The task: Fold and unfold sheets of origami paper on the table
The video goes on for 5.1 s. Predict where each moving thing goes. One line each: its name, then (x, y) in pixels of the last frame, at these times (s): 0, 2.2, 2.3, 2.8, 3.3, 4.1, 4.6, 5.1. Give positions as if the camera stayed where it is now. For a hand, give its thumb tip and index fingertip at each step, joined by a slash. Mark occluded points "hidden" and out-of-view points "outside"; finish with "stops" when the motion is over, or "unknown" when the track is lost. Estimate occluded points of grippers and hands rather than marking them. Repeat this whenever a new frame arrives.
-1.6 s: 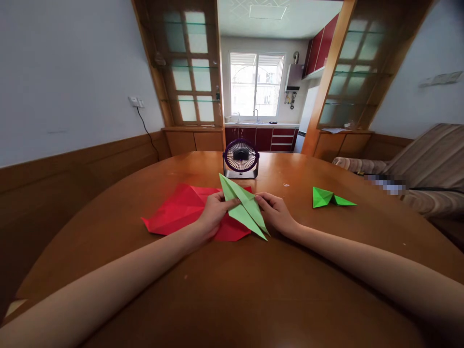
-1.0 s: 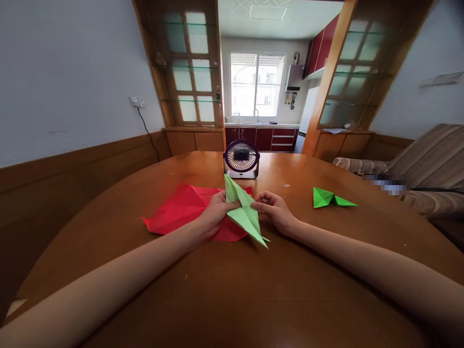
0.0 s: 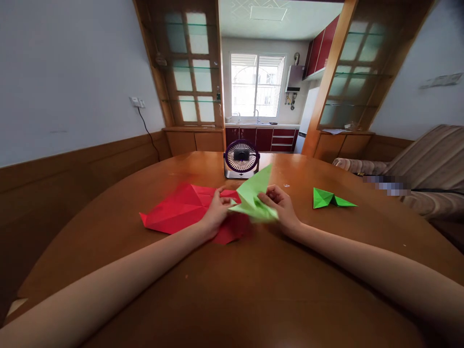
pale green origami paper: (253, 198) (225, 192) (225, 198) (222, 207) (215, 205) (205, 211) (202, 219) (200, 229)
bright green origami paper: (331, 198) (331, 198) (331, 198) (331, 198) (331, 198) (331, 198) (314, 187) (240, 189)
left hand: (243, 202)/(234, 190) (221, 185)/(218, 187) (217, 193)/(215, 186) (210, 211)/(218, 207) (197, 228)/(223, 199) (210, 196)/(212, 178) (233, 211)/(231, 195) (238, 194)/(234, 185)
right hand: (259, 195)/(262, 197) (254, 209)/(250, 204) (253, 216)/(248, 215) (249, 222)/(244, 205) (253, 193)/(250, 193) (279, 180)/(273, 168) (307, 188)/(301, 192) (241, 188)/(241, 193)

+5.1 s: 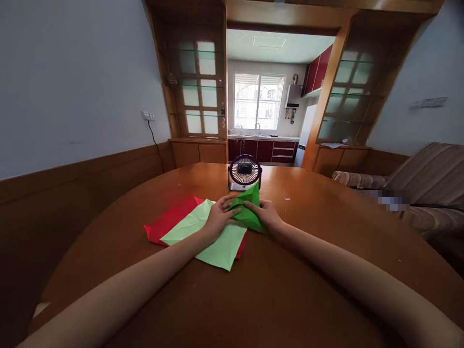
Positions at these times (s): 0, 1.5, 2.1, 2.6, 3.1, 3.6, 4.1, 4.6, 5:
bright green origami paper: (248, 208) (247, 216) (253, 205) (254, 209) (242, 206) (250, 213) (247, 210) (239, 214) (243, 212)
left hand: (243, 208)/(239, 200) (234, 207)/(225, 190) (254, 217)/(238, 183) (256, 216)/(253, 197) (224, 191)/(223, 189) (245, 207)/(227, 183) (221, 189)/(222, 190) (229, 196)/(222, 188) (224, 198)/(222, 194)
right hand: (245, 202)/(245, 207) (255, 202)/(252, 204) (258, 192)/(256, 194) (254, 198)/(255, 195) (259, 195)/(262, 193) (261, 197)/(263, 193) (259, 199)/(265, 190) (249, 212)/(259, 191) (253, 209)/(263, 192)

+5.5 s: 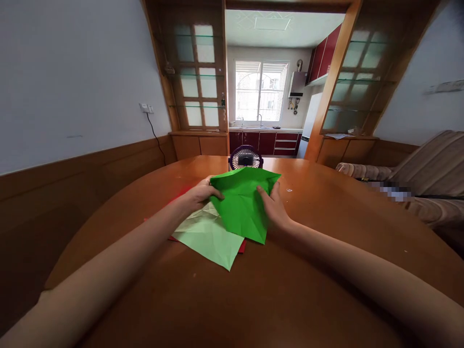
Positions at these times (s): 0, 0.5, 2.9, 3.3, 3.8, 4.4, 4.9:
pale green origami paper: (210, 232) (210, 232) (210, 232) (210, 232) (205, 247) (190, 239) (178, 233)
bright green origami paper: (243, 202) (217, 221) (211, 228) (211, 228) (213, 223) (190, 215) (182, 210)
red origami paper: (173, 206) (173, 206) (173, 206) (173, 206) (163, 210) (157, 198) (220, 196)
left hand: (225, 197)/(224, 179) (192, 201)/(197, 190) unknown
right hand: (260, 186)/(265, 177) (242, 217)/(247, 187) unknown

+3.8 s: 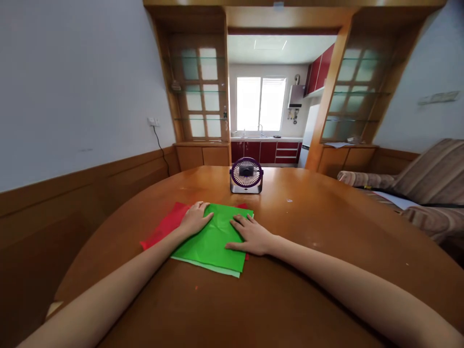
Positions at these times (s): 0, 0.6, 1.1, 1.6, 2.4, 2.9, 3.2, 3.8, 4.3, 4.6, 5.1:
pale green origami paper: (207, 263) (194, 255) (182, 250) (195, 249) stops
bright green origami paper: (215, 237) (193, 229) (185, 225) (179, 226) (186, 225) (186, 225) (186, 225) (185, 226) (191, 225) (205, 225) (234, 237)
red origami paper: (167, 225) (163, 213) (224, 209) (146, 225) stops
left hand: (213, 212)/(210, 203) (192, 213)/(191, 196) (184, 207)/(182, 192) (216, 222)/(216, 210) (217, 223)/(220, 215) (214, 208)/(216, 208) (229, 202)/(214, 206) (222, 218)/(216, 220) (226, 210)/(218, 213) (238, 208)/(231, 211) (252, 237)/(253, 231)
right hand: (225, 249)/(230, 221) (211, 237)/(213, 211) (211, 242)/(214, 223) (228, 231)/(224, 228) (242, 231)/(239, 232) (242, 231)/(239, 231) (242, 231)/(238, 231) (242, 231)/(239, 232) (242, 231)/(239, 230) (250, 219)/(248, 197) (274, 236)/(272, 237)

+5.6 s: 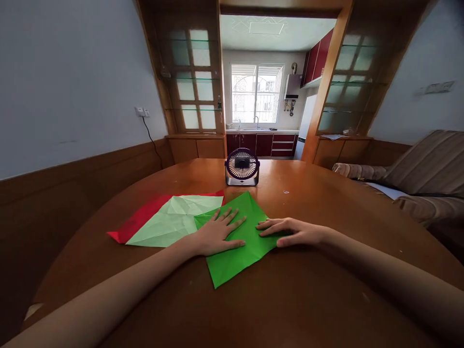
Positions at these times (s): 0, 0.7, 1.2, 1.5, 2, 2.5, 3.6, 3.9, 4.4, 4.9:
bright green origami paper: (236, 236) (242, 241) (250, 231) (252, 233) (256, 231) (260, 225) (254, 229) (255, 211) stops
left hand: (246, 245)/(246, 219) (242, 244)/(236, 212) (233, 236)/(233, 214) (225, 268)/(241, 232) (223, 270)/(241, 229) (229, 252)/(240, 235) (226, 263)/(239, 225) (235, 238)/(227, 235) (235, 224)/(227, 196) (261, 216)/(259, 207)
right hand: (276, 245)/(259, 236) (247, 237)/(244, 212) (259, 234)/(258, 210) (268, 229)/(259, 225) (278, 227)/(269, 224) (283, 223)/(273, 222) (293, 225)/(285, 225) (287, 211)/(286, 219) (280, 210)/(280, 204) (279, 214)/(277, 214)

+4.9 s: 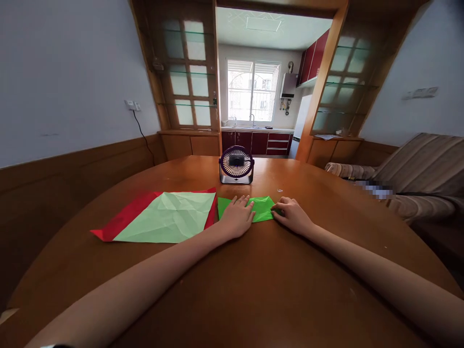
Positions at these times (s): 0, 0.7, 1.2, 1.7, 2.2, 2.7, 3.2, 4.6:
bright green origami paper: (246, 209) (249, 210) (246, 211) (244, 214) (247, 220) (245, 223) (241, 231) (234, 219)
left hand: (255, 214)/(253, 205) (252, 217)/(244, 203) (246, 219)/(234, 204) (232, 226)/(224, 205) (246, 237)/(249, 222) (240, 220)/(247, 218) (224, 227)/(239, 230) (213, 205)/(207, 189)
right hand: (273, 212)/(271, 212) (254, 214)/(249, 203) (251, 216)/(255, 201) (256, 225)/(263, 205) (256, 221)/(256, 218) (264, 228)/(250, 220) (257, 232)/(247, 225) (263, 240)/(250, 239)

